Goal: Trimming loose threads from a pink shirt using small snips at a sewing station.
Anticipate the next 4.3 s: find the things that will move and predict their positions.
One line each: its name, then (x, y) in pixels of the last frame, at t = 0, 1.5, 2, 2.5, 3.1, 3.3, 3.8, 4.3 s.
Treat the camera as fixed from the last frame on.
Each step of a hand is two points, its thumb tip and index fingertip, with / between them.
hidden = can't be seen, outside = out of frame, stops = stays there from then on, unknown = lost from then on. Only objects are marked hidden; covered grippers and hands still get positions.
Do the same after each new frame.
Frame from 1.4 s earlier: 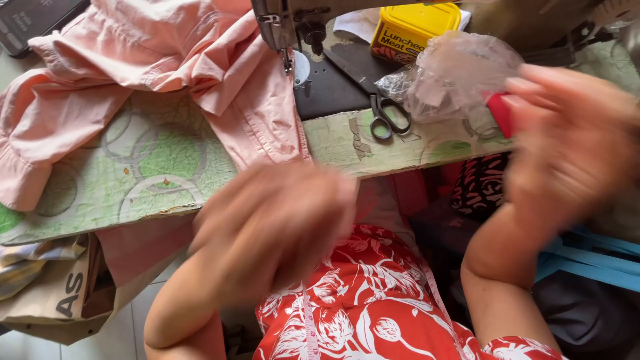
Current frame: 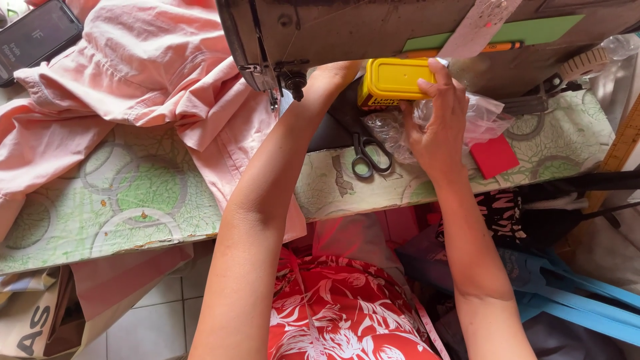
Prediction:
pink shirt: (160, 85) (157, 108) (149, 105) (136, 106) (149, 121) (149, 123) (173, 121) (183, 122)
black-handled scissors: (360, 142) (360, 142) (360, 142) (360, 142) (360, 142) (360, 142) (360, 142) (338, 121)
yellow luncheon meat tin: (398, 83) (384, 79) stops
left hand: (368, 63)/(371, 56) (269, 131)/(269, 118) (276, 129)/(272, 128) (269, 128)/(264, 126) (249, 180)/(254, 168) (253, 189)/(263, 174) (263, 153)/(256, 123) (254, 136)/(241, 127)

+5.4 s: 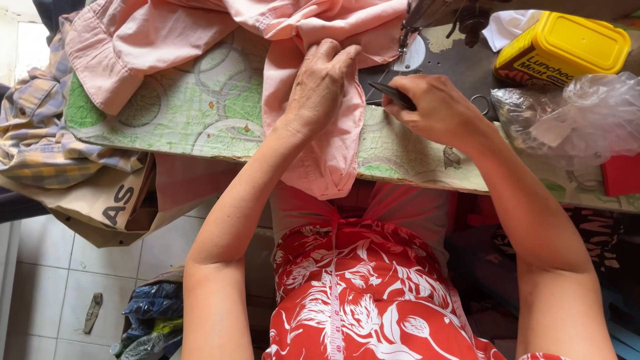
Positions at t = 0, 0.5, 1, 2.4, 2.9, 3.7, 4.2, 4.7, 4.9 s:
pink shirt: (295, 45) (306, 59) (308, 67) (310, 90) (327, 86) (325, 111) (321, 112) (322, 90) (324, 82)
black-handled scissors: (425, 100) (419, 94) (444, 106) (439, 115) (460, 127) (436, 141) stops
left hand: (343, 68)/(358, 46) (374, 95)/(380, 74) (387, 93)/(380, 93) (384, 79)/(384, 80) (353, 96)/(347, 88) (340, 188)/(339, 184) (358, 188)/(343, 170) (378, 152)/(352, 127) (346, 126)/(341, 129)
right hand: (390, 106)/(392, 105) (391, 98)/(400, 97) (416, 96)/(410, 90) (395, 91)/(395, 88) (424, 108)/(423, 93) (369, 152)/(378, 133) (384, 143)/(393, 125) (381, 102)/(369, 98) (370, 92)/(368, 89)

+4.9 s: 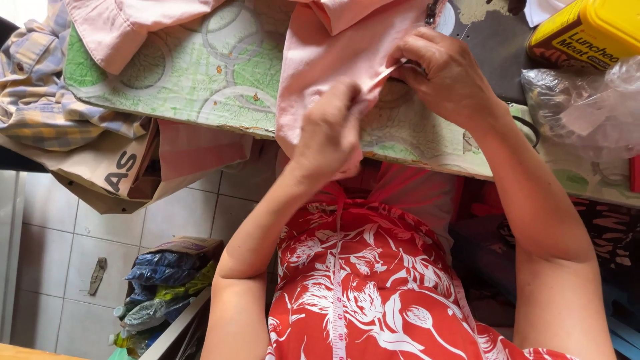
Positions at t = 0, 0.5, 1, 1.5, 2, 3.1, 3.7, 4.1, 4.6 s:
pink shirt: (345, 50) (348, 43) (349, 44) (351, 45) (345, 67) (342, 101) (342, 95) (343, 105) (374, 97)
left hand: (365, 100)/(359, 103) (339, 87)/(348, 85) (338, 89)/(349, 85) (352, 94)/(351, 89) (342, 191)/(339, 190) (299, 181)/(299, 162) (325, 181)/(303, 164) (345, 177)/(340, 171) (372, 170)/(384, 155)
right hand: (394, 65)/(391, 61) (412, 41)/(407, 43) (414, 43)/(406, 41) (408, 58)/(403, 48) (418, 96)/(400, 94) (408, 134)/(389, 135) (415, 139)/(390, 139) (404, 139)/(389, 140) (420, 153)/(406, 127)

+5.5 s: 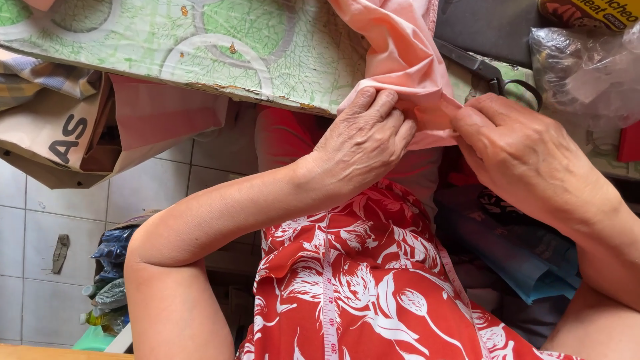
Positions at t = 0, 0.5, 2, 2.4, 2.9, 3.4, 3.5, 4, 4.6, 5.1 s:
pink shirt: (400, 60) (402, 63) (399, 67) (402, 65) (400, 65) (405, 68) (404, 68) (399, 69) (403, 73) (408, 76)
left hand: (398, 128)/(395, 132) (384, 149)/(397, 134) (406, 153)/(411, 141) (407, 152)/(407, 152) (408, 160)/(413, 151) (408, 160)/(416, 144) (410, 158)/(415, 145) (408, 163)/(423, 142) (403, 166)/(414, 148) (417, 177)/(428, 164)
right hand: (467, 129)/(458, 125) (465, 125)/(470, 143) (442, 105)/(456, 110) (444, 94)/(449, 91) (428, 98)/(443, 81) (431, 98)/(447, 83) (432, 97)/(449, 86) (433, 92)/(434, 85) (449, 109)/(431, 94) (455, 120)/(439, 102)

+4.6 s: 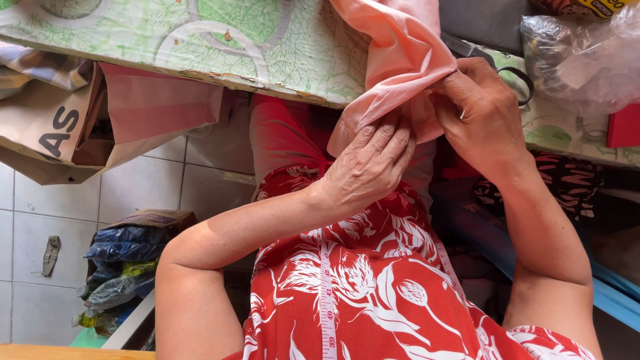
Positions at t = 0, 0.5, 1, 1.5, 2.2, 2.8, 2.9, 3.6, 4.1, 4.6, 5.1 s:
pink shirt: (400, 60) (405, 63) (411, 75) (419, 84) (387, 76) (347, 69) (346, 68) (358, 67) (373, 44) (376, 45) (379, 42)
left hand: (401, 154)/(411, 135) (415, 164)/(426, 150) (425, 169)/(435, 164) (429, 179)/(453, 172) (369, 193)/(387, 182) (326, 171)/(329, 170) (326, 172)/(329, 170) (342, 176)/(356, 167) (388, 112)/(412, 98) (390, 106)/(405, 97) (402, 102)/(405, 99)
right hand: (445, 96)/(427, 81) (451, 107)/(435, 89) (454, 120)/(434, 105) (460, 110)/(454, 108) (444, 103)/(458, 64) (386, 59)/(374, 59) (382, 60)/(376, 61) (396, 93)/(394, 94) (435, 104)/(407, 106) (439, 88)/(412, 82) (437, 98)/(414, 98)

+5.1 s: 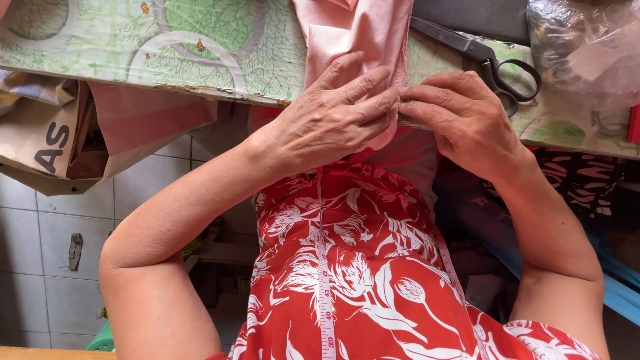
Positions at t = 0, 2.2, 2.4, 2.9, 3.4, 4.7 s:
pink shirt: (358, 45) (357, 51) (355, 51) (364, 51) (339, 65) (322, 43)
left hand: (386, 111)/(390, 107) (392, 152)/(392, 129) (374, 155)/(371, 140) (349, 142)/(340, 140) (337, 159)/(324, 146) (290, 91)/(295, 33)

